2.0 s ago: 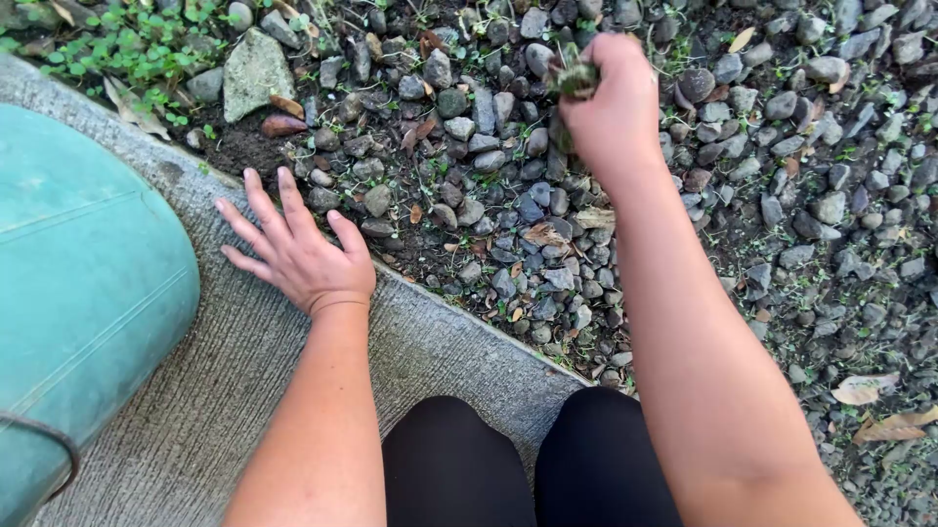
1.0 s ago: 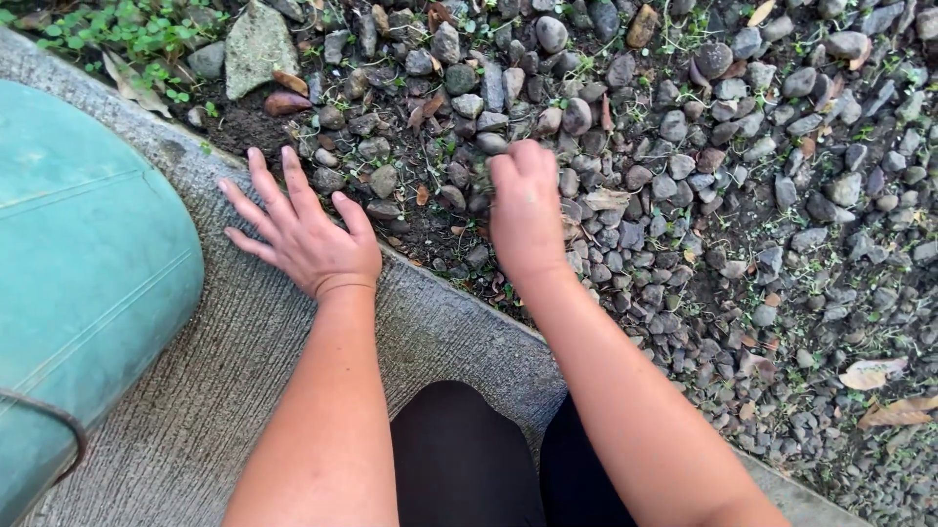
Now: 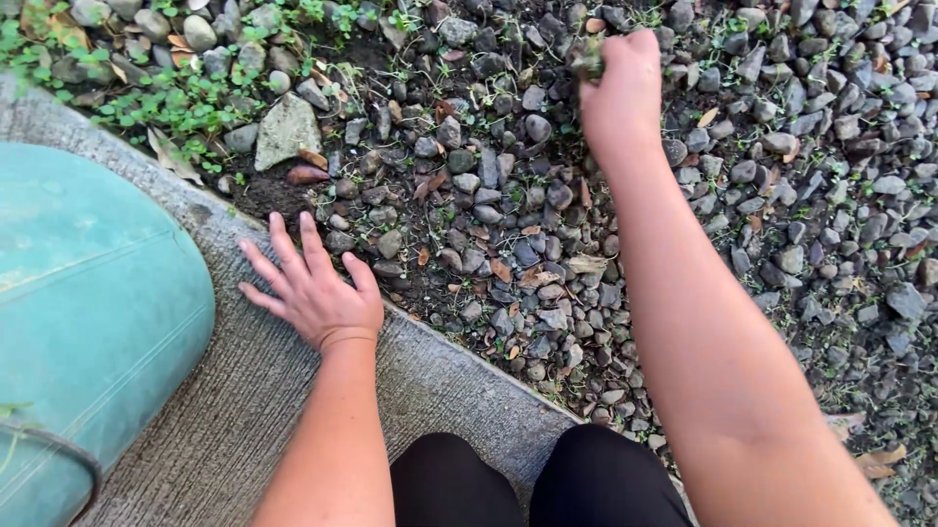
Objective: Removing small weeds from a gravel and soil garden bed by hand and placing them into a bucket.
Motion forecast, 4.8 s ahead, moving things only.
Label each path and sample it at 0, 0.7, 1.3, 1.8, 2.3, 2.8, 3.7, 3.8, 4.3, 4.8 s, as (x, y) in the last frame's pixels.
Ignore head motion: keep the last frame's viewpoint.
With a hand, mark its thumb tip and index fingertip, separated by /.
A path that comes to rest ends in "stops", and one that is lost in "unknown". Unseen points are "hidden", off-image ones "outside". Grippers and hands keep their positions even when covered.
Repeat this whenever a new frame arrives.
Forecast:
handful of pulled weeds: (586, 63) (470, 115) (359, 108) (339, 108) (326, 108) (338, 200) (315, 251) (331, 252) (366, 251) (401, 251)
left hand: (353, 257)/(303, 213) (346, 258)/(297, 213) (346, 261)/(297, 214) (343, 261)/(293, 216) (345, 258)/(287, 214) (345, 257)/(291, 212) (354, 256)/(268, 224) (352, 257)/(268, 222) (345, 253)/(276, 215) (345, 251)/(287, 210)
right hand: (600, 74)/(610, 38) (472, 111)/(480, 93) (384, 113)/(362, 95) (367, 102)/(343, 91) (352, 95)/(319, 85) (369, 213)/(352, 191) (341, 252)/(304, 236) (355, 259)/(338, 248) (423, 160)/(401, 147) (430, 252)/(413, 241)

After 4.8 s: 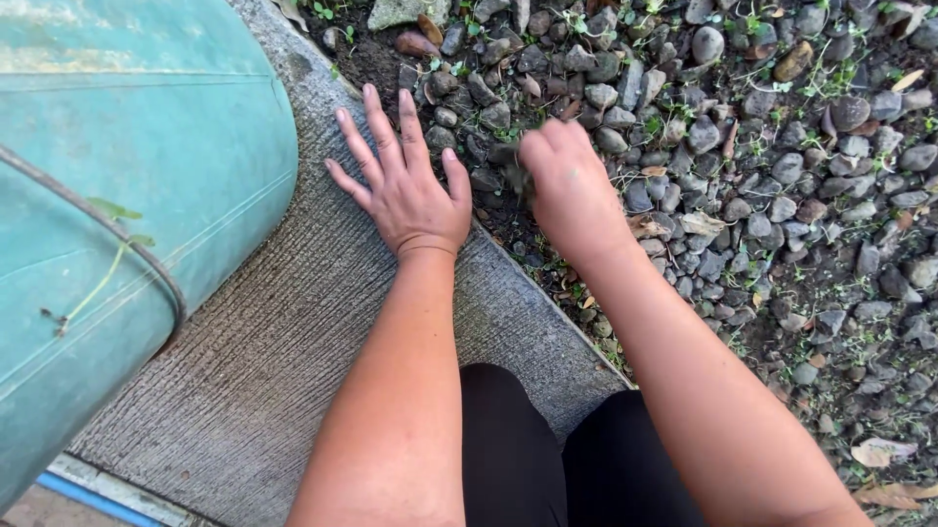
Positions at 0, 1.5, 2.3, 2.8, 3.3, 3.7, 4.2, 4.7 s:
handful of pulled weeds: (513, 167) (472, 27) hidden hidden (643, 17) (636, 67) (639, 131) (663, 113)
right hand: (545, 175)/(529, 158) (499, 18)/outside unknown

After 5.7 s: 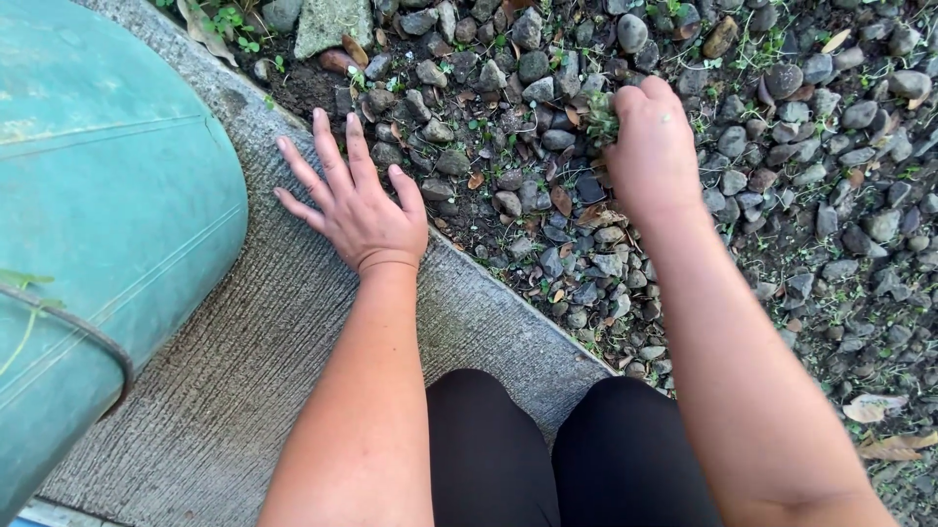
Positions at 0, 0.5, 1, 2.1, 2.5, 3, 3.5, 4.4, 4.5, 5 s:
teal plastic bucket: (91, 231) (91, 231) (91, 231) (91, 231) (91, 231) (91, 231) (91, 231) (91, 231) (91, 231) outside
handful of pulled weeds: (599, 120) (586, 80) (666, 30) (738, 241) (718, 228) (655, 186) (558, 257) hidden hidden hidden
left hand: (397, 171)/(349, 113) (397, 172)/(350, 115) (396, 171)/(348, 113) (405, 167)/(356, 110) (404, 170)/(358, 113) (407, 168)/(360, 114) (418, 169)/(364, 113) unknown
right hand: (614, 141)/(617, 106) (593, 114)/(611, 71) (686, 47)/(690, 12) (739, 218)/(758, 216) (717, 215)/(726, 216) (629, 193)/(644, 175) (561, 275)/(553, 257) unknown

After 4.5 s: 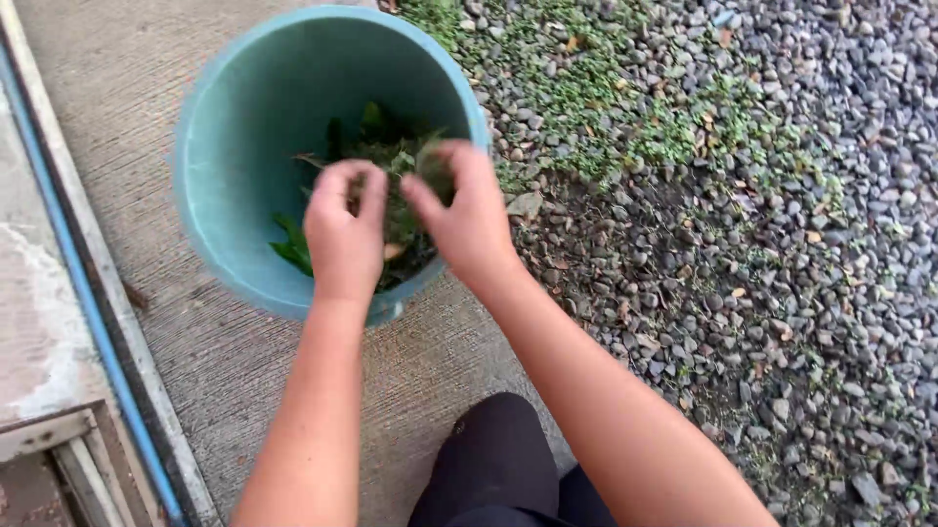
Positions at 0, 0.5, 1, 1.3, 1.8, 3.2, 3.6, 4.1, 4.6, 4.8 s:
teal plastic bucket: (331, 164) (330, 154) (531, 236) (703, 258) (735, 228) (747, 193) (740, 202) (737, 199) (748, 181) (744, 176)
left hand: (371, 177)/(361, 165) (246, 242)/(179, 227) (403, 283)/(369, 235) (551, 284)/(524, 222) (601, 227)/(583, 159) (611, 165)/(607, 109) (611, 167)/(599, 110) (600, 165)/(583, 123) stops
right hand: (415, 190)/(436, 168) (458, 201)/(442, 134) (638, 327)/(697, 278) (790, 370)/(881, 337) (812, 321)/(916, 278) (843, 278)/(935, 236) (834, 282)/(917, 242) (830, 273)/(911, 237) (829, 273)/(924, 230) (828, 274)/(928, 228)

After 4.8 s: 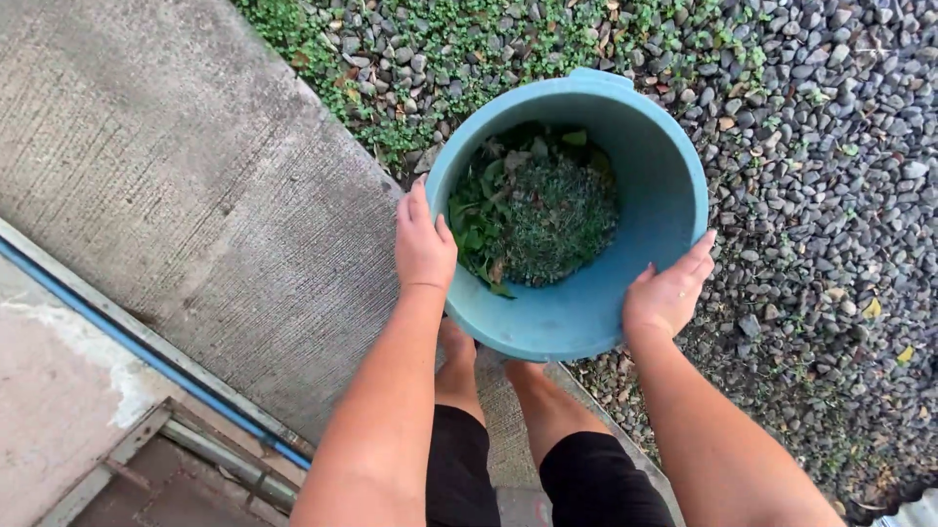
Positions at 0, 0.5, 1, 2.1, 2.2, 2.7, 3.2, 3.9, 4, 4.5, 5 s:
teal plastic bucket: (564, 217) (557, 226) (473, 364) (318, 308) (303, 295) (249, 200) (221, 142) (222, 145) (210, 140) (203, 141) (181, 136)
left hand: (441, 218)/(418, 178) (429, 274)/(401, 236) (292, 456)/(257, 434) (27, 383)/(6, 368) outside outside outside outside (15, 216)/outside (229, 209)/(237, 197) (264, 199)/(267, 202)
right hand: (650, 268)/(723, 233) (658, 309)/(710, 265) (595, 450)/(633, 404) (331, 361)/(354, 313) (324, 340)/(350, 290) (229, 233)/(245, 180) (166, 103)/(157, 39) (179, 132)/(155, 37) (189, 154)/(181, 62) (193, 171)/(214, 87) (216, 158)/(229, 89)

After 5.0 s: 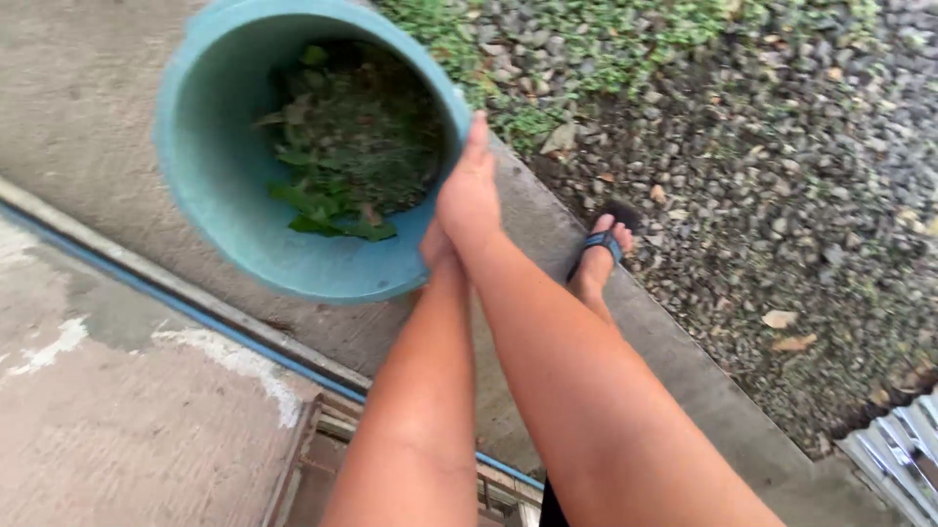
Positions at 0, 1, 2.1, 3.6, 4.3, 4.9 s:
teal plastic bucket: (317, 146) (282, 145) (314, 167) (368, 203) stops
left hand: (463, 206)/(450, 207) (460, 221)/(454, 172) (479, 205)/(469, 205) (528, 152)/(528, 142) (520, 139)/(521, 133) (505, 138)/(505, 131)
right hand: (463, 178)/(487, 114) (570, 193)/(565, 176) (542, 148)/(531, 133) (543, 134)/(537, 135) (547, 132)/(541, 127) (534, 109)/(525, 107)

